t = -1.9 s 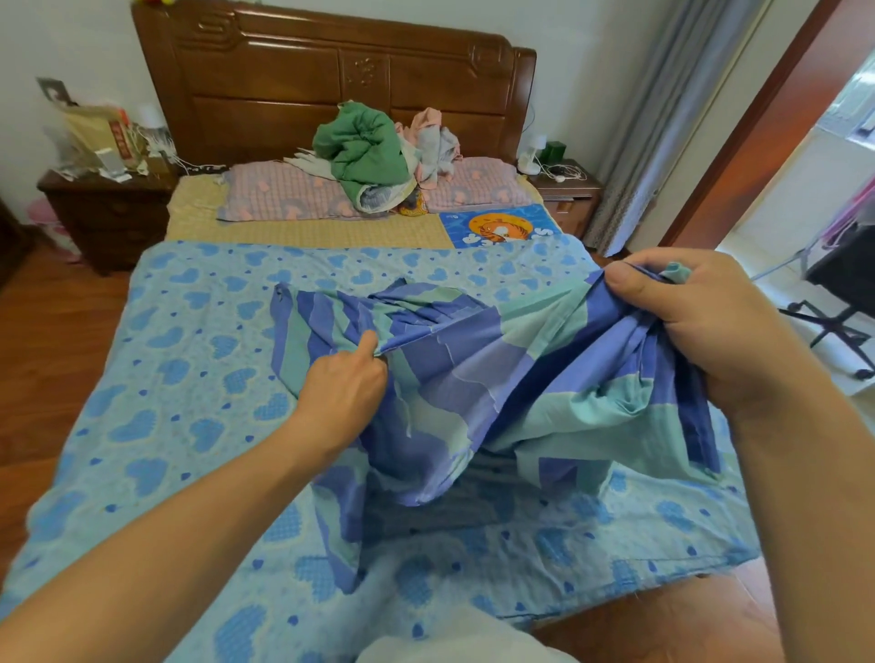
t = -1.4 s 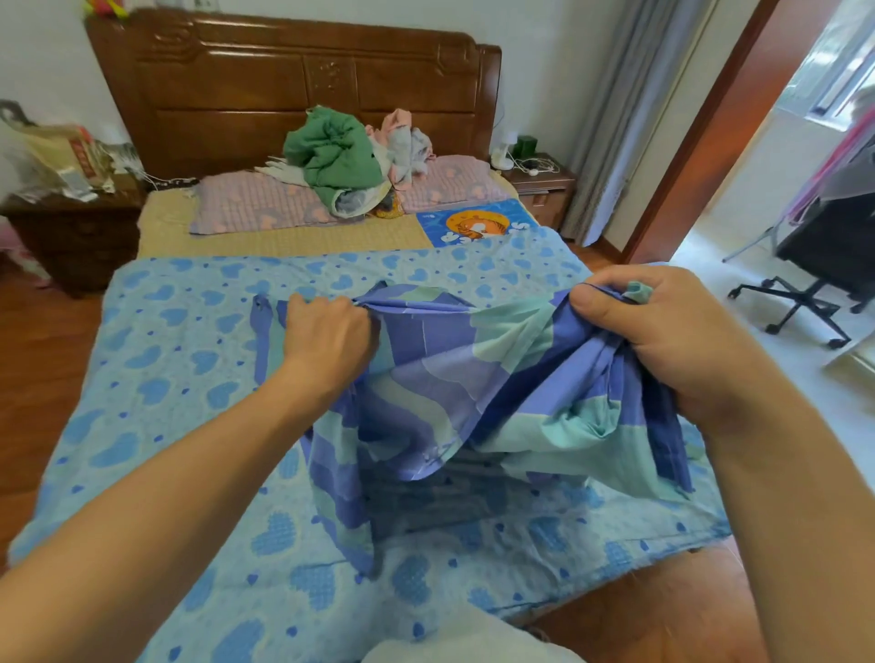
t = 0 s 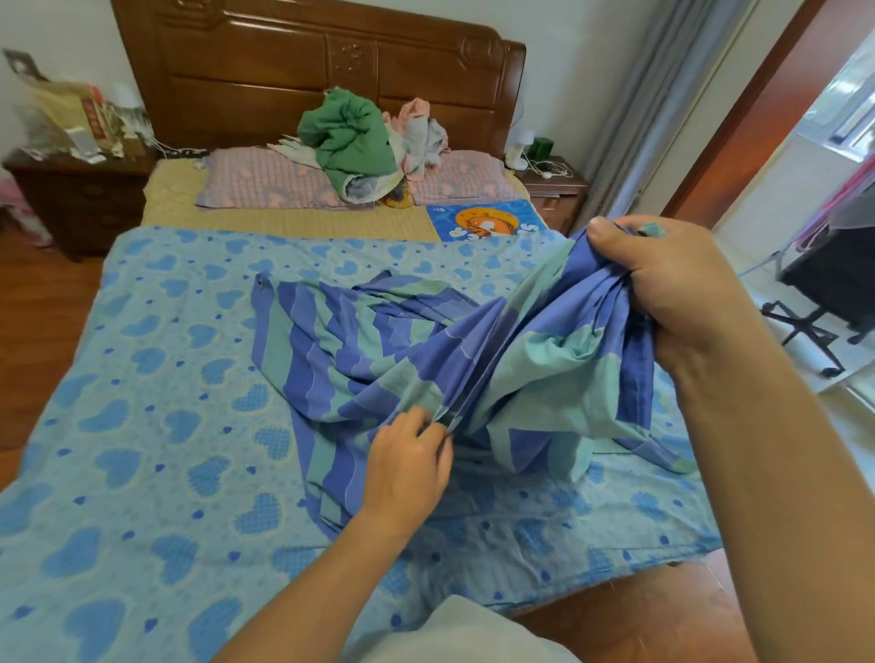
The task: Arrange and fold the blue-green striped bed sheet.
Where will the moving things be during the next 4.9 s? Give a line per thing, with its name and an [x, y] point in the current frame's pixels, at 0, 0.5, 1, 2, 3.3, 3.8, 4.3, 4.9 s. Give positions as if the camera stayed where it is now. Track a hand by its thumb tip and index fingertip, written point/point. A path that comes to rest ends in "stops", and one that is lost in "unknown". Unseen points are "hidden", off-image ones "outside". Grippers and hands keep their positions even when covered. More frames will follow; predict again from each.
blue-green striped bed sheet: [458, 362] [528, 331] [489, 349] [452, 398] [447, 391] [433, 392] [460, 376] [533, 444]
left hand: [441, 434]/[433, 448] [315, 319]/[324, 318] [229, 356]/[232, 365] [316, 440]/[295, 453] [390, 445]/[387, 452] [376, 478]/[373, 462] [213, 430]/[225, 432] [370, 554]/[325, 558]
right hand: [587, 223]/[579, 239] [697, 209]/[692, 219] [668, 248]/[661, 243] [641, 483]/[642, 503] [549, 434]/[545, 434] [490, 470]/[493, 481] [602, 354]/[603, 346] [681, 507]/[700, 504]

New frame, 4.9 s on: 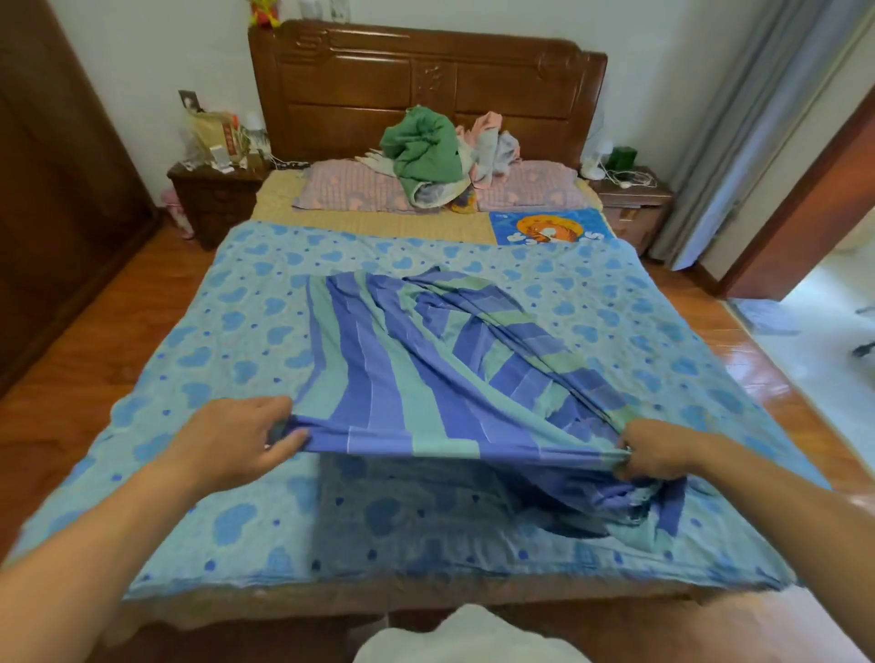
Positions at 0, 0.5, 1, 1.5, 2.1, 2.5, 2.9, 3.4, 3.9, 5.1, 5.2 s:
blue-green striped bed sheet: [465, 383] [547, 343] [441, 345] outside [525, 357] [491, 335] [500, 291] [515, 213] [493, 411] [542, 453] [537, 451]
left hand: [302, 432]/[272, 431] [334, 380]/[343, 350] [303, 259]/[303, 270] outside [308, 512]/[310, 481] [305, 370]/[303, 375] unknown
right hand: [622, 477]/[640, 475] [681, 393]/[664, 369] [582, 283]/[584, 280] outside [668, 507]/[666, 497] [599, 392]/[614, 392] unknown

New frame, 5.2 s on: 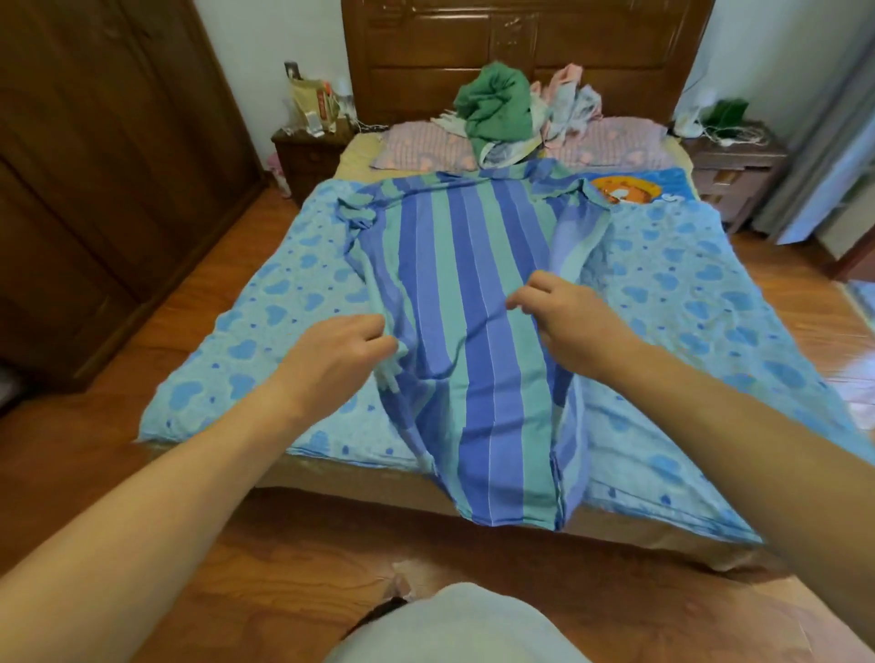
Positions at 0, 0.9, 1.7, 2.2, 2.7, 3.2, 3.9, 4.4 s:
blue-green striped bed sheet: [474, 321] [401, 208] [454, 241] [484, 201] [489, 186] [485, 165] [494, 261] [510, 229]
left hand: [368, 350]/[374, 352] [429, 276]/[436, 256] [454, 287]/[461, 298] [521, 252]/[535, 259] [547, 249]/[555, 245] [547, 250]/[558, 245] [544, 220]/[560, 196] [562, 89]/[558, 102]
right hand: [545, 312]/[512, 302] [505, 281]/[477, 233] [732, 333]/[736, 329] [653, 217]/[646, 214] [569, 257]/[562, 257] [606, 217]/[599, 199] [549, 236]/[541, 222] [569, 187]/[578, 140]

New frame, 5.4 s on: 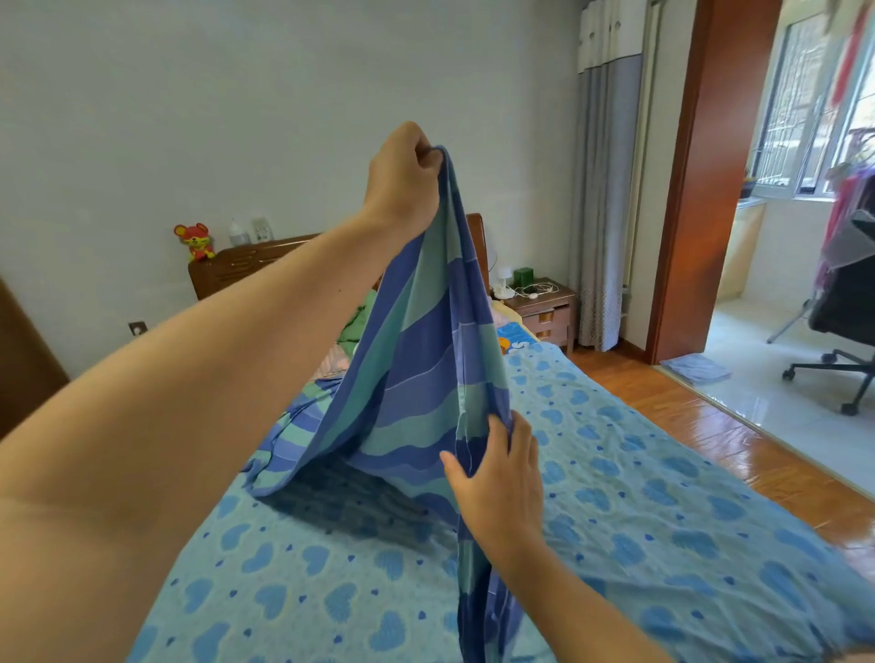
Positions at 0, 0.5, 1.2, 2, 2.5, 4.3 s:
blue-green striped bed sheet: [410, 396] [423, 385] [433, 409] [408, 509] [439, 518] [466, 491]
left hand: [421, 151]/[424, 163] [398, 147]/[404, 159] [370, 154]/[375, 168] [332, 558]/[333, 569] outside [447, 519]/[451, 519]
right hand: [445, 456]/[492, 423] [529, 406]/[524, 419] [549, 390]/[562, 391] outside outside outside

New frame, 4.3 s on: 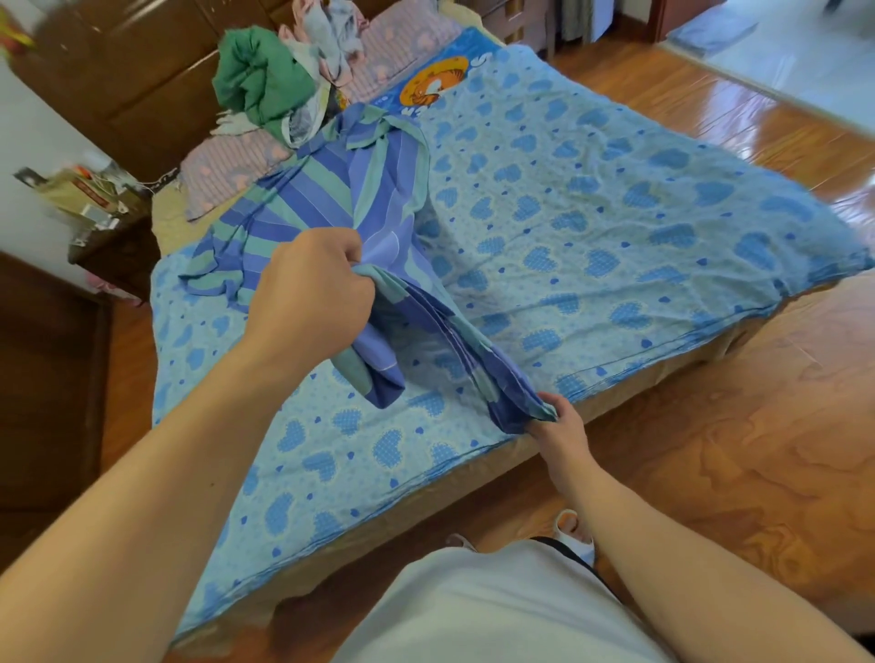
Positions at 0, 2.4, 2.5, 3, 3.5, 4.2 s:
blue-green striped bed sheet: [383, 246] [363, 363] [362, 367] [378, 350] [417, 341] [423, 329]
left hand: [337, 281]/[333, 280] outside/[317, 651] outside/[337, 659] outside outside outside/[331, 654]
right hand: [523, 424]/[532, 399] [673, 387]/[675, 374] [664, 402]/[661, 386] [723, 375]/[706, 355] [750, 348]/[738, 326] [758, 355]/[744, 334]

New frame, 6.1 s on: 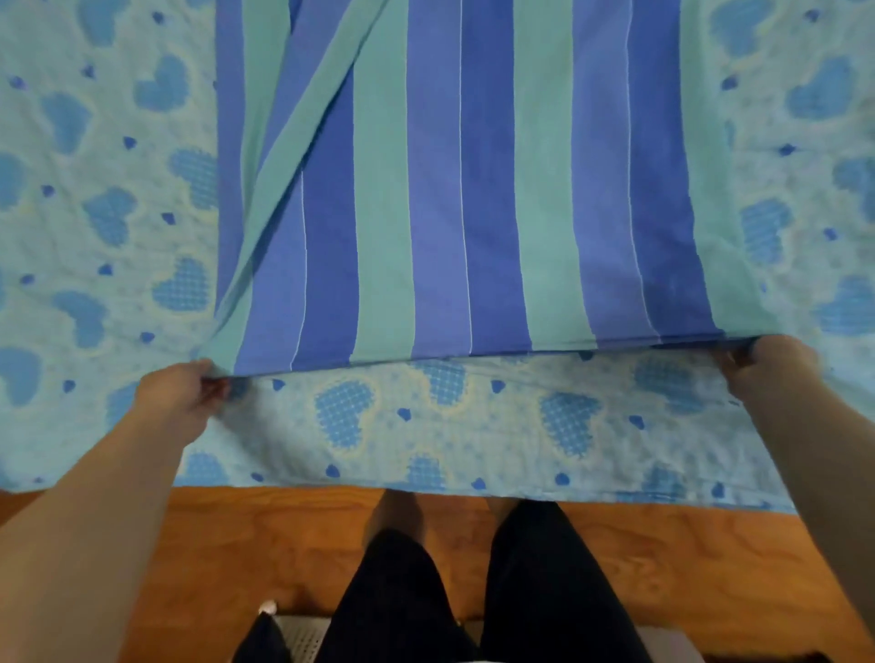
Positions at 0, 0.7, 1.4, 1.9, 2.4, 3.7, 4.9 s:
blue-green striped bed sheet: [458, 150] [478, 82] hidden hidden hidden hidden [319, 41]
left hand: [214, 368]/[215, 365] [264, 409]/[240, 411] unknown
right hand: [738, 340]/[727, 323] [632, 353]/[631, 330] unknown

